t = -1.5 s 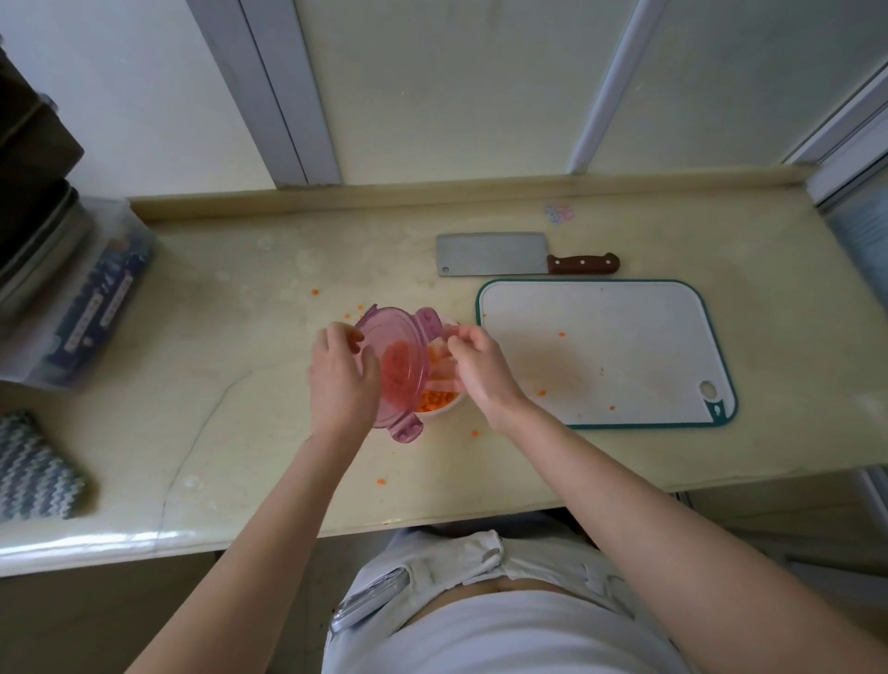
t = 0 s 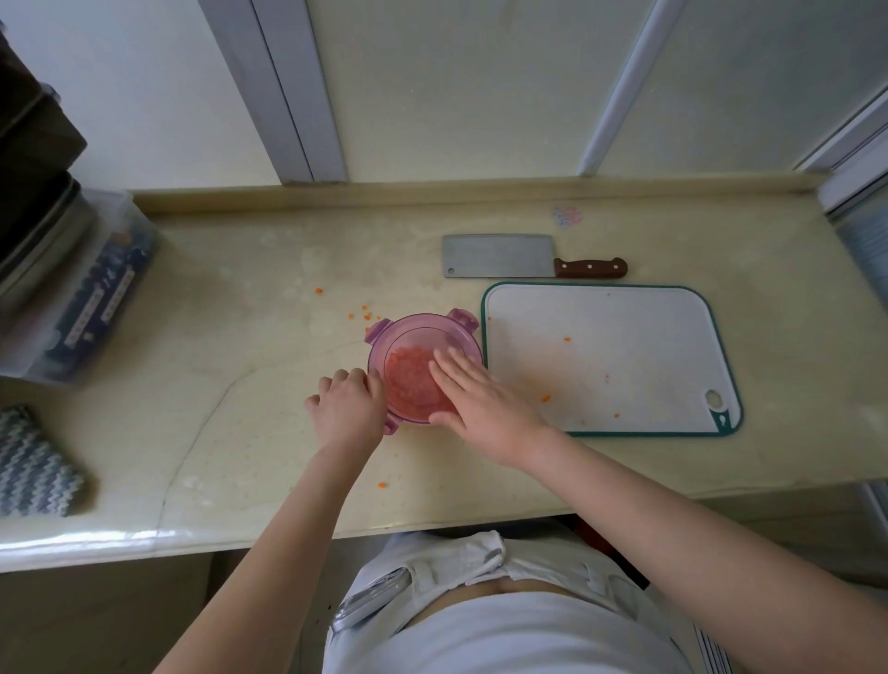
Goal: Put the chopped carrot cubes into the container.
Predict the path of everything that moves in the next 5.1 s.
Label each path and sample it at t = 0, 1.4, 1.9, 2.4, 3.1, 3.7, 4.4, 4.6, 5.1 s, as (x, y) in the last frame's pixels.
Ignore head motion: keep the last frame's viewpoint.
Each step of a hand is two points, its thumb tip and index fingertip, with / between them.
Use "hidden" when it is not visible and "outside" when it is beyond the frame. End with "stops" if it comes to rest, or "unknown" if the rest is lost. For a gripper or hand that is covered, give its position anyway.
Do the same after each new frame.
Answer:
left hand: (362, 373)/(365, 393) (375, 370)/(368, 389) (371, 373)/(369, 385) (377, 374)/(373, 399) (393, 367)/(367, 347) (394, 367)/(362, 347) (393, 364)/(370, 352) (394, 366)/(370, 349) (436, 462)/(427, 408)
right hand: (427, 406)/(430, 350) (436, 361)/(458, 305) (458, 351)/(456, 319) (453, 348)/(467, 322) (468, 397)/(480, 371) (472, 403)/(467, 362) (465, 402)/(471, 346) (464, 403)/(467, 348) (469, 398)/(472, 332)

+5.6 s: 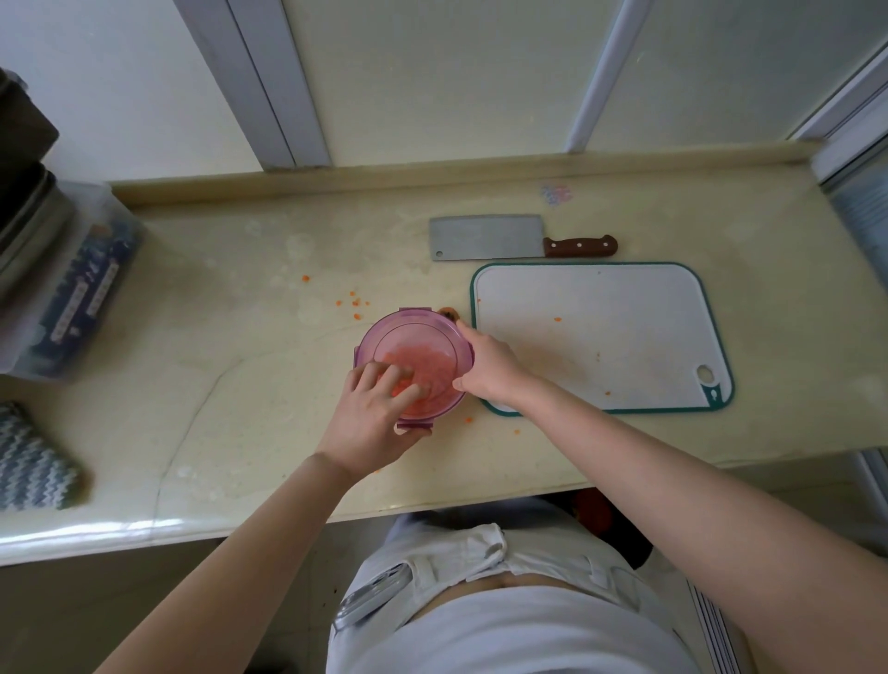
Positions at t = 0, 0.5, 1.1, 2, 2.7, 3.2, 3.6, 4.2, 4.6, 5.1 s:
pink translucent clip lid: (413, 364) (416, 364) (407, 362) (311, 351) stops
round container of carrot cubes: (415, 371) (416, 371) (407, 371) (319, 357) stops
left hand: (424, 437)/(420, 394) (415, 389)/(409, 371) (343, 354)/(350, 368) (265, 390)/(268, 394) (454, 368)/(457, 340) (462, 371)/(465, 340) (465, 340)/(461, 326) (459, 325)/(476, 318) (474, 336)/(490, 349) (463, 331)/(490, 330)
right hand: (456, 380)/(460, 316) (455, 381)/(457, 327) (474, 352)/(463, 340) (451, 395)/(434, 359) (593, 351)/(627, 335) (537, 356)/(538, 316) (505, 368)/(512, 330) (503, 379)/(482, 347) (539, 362)/(553, 328) (541, 340)/(558, 309)

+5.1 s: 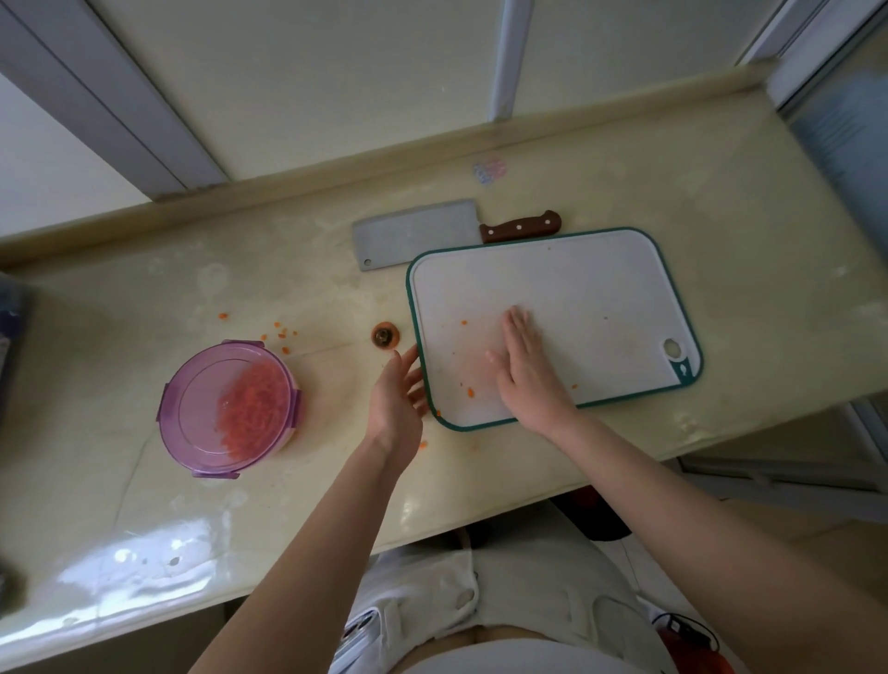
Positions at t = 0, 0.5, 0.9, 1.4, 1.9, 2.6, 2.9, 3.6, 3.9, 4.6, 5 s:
white cutting board with green rim: (552, 328) (553, 330) (552, 332) (561, 345) (581, 361) (607, 387) (607, 386) (604, 377) stops
left hand: (397, 353)/(429, 345) (401, 380)/(433, 357) (402, 391)/(437, 370) (418, 417)/(450, 402) (455, 445)/(483, 435) (509, 517)/(542, 528) (538, 507)/(570, 517) (530, 507)/(566, 516) stops
right hand: (485, 347)/(502, 307) (525, 387)/(545, 349) (438, 424)/(440, 375) (479, 398)/(475, 353) (503, 443)/(492, 399) (558, 490)/(556, 441) (589, 433)/(590, 389) (573, 470)/(570, 422) (550, 529)/(531, 478) (559, 556)/(540, 522) (555, 564)/(536, 533)

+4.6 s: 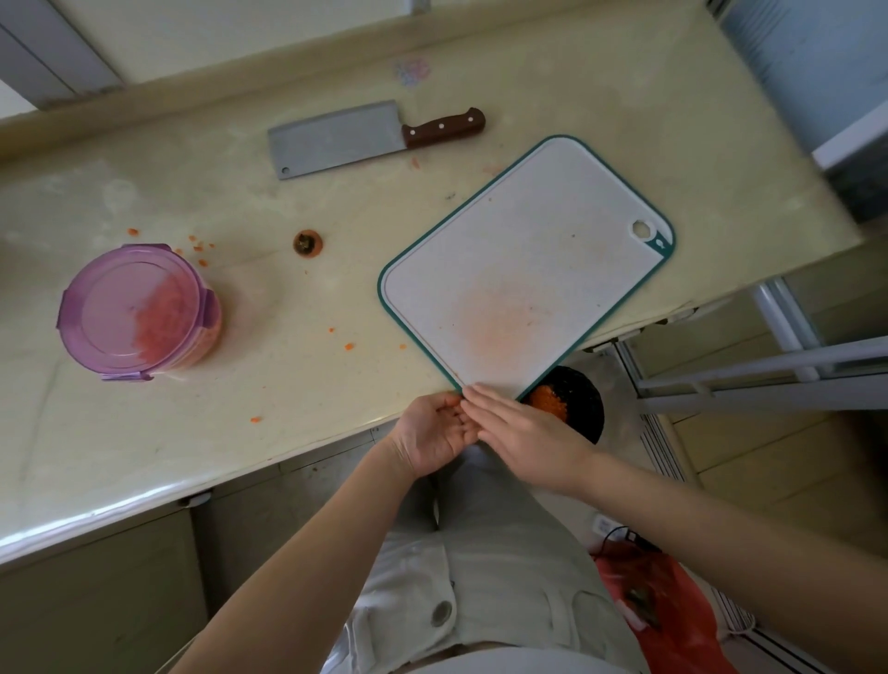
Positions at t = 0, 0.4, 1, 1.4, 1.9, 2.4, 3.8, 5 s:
right hand: (481, 434)/(468, 410) (478, 442)/(463, 419) (490, 403)/(458, 377) (492, 427)/(478, 421) (485, 403)/(469, 364) (505, 295)/(529, 257) (489, 409)/(481, 360) (471, 379)/(452, 366)

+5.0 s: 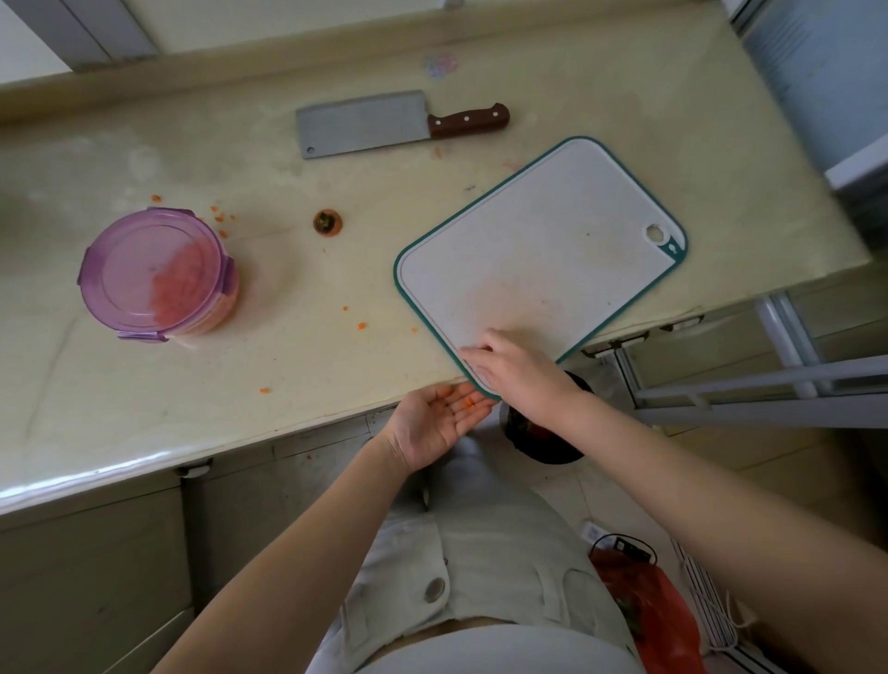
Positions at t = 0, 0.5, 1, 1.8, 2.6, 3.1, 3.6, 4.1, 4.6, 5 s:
white cutting board with green rim: (541, 267) (541, 267) (541, 267) (541, 267) (541, 267) (541, 267) (550, 249) (556, 224) stops
left hand: (458, 389)/(486, 389) (456, 390)/(484, 391) (462, 388)/(485, 388) (473, 381)/(500, 385) (479, 383)/(502, 386) (476, 380)/(496, 381) (473, 388)/(502, 387) (459, 398)/(478, 388) (433, 404)/(462, 391) (400, 405)/(425, 397)
right hand: (480, 365)/(462, 352) (489, 404)/(492, 401) (472, 413)/(465, 373) (546, 335)/(569, 294) (478, 398)/(477, 352) (467, 407)/(455, 359) (502, 366)/(497, 309) (446, 381)/(436, 335) (412, 387)/(401, 343) (382, 416)/(364, 377)

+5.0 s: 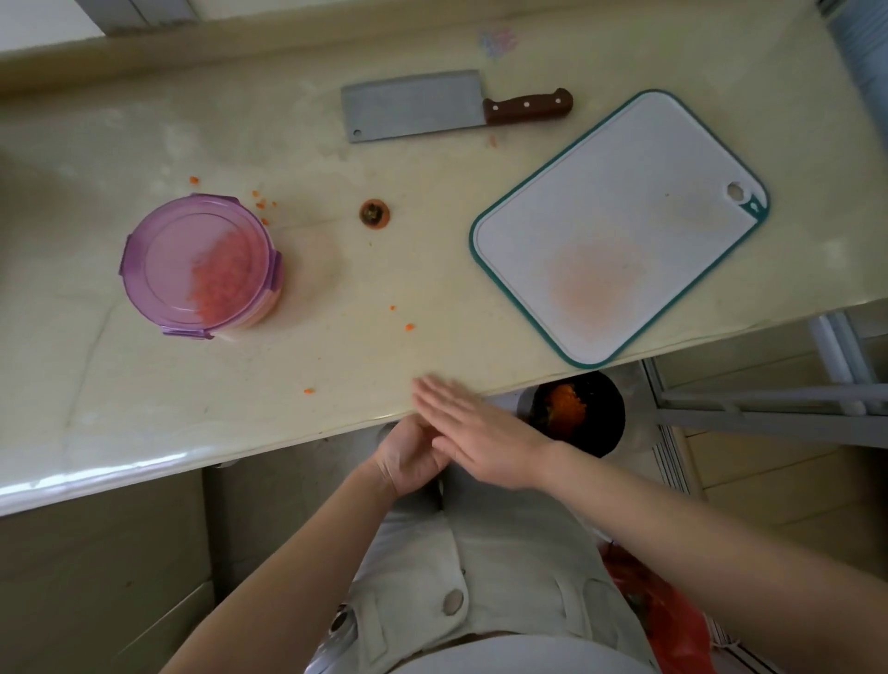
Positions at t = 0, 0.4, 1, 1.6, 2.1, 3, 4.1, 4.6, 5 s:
carrot top stub: (375, 214) (375, 214) (370, 214) (412, 364) (346, 365) (224, 366) (233, 359) (230, 365) (251, 303)
left hand: (443, 409)/(471, 402) (439, 419)/(468, 417) (433, 420)/(463, 417) (432, 421)/(458, 418) (428, 425)/(456, 419) (195, 334)/(204, 308) (215, 321)/(233, 298) (210, 326)/(226, 304) (226, 267)/(243, 247)
right hand: (432, 424)/(412, 381) (405, 329)/(388, 295) (378, 236)/(364, 196) (410, 368)/(402, 373) (411, 453)/(398, 455) (230, 263)/(231, 252) (222, 227)/(201, 209) (278, 256)/(260, 238) (245, 139)/(225, 110)

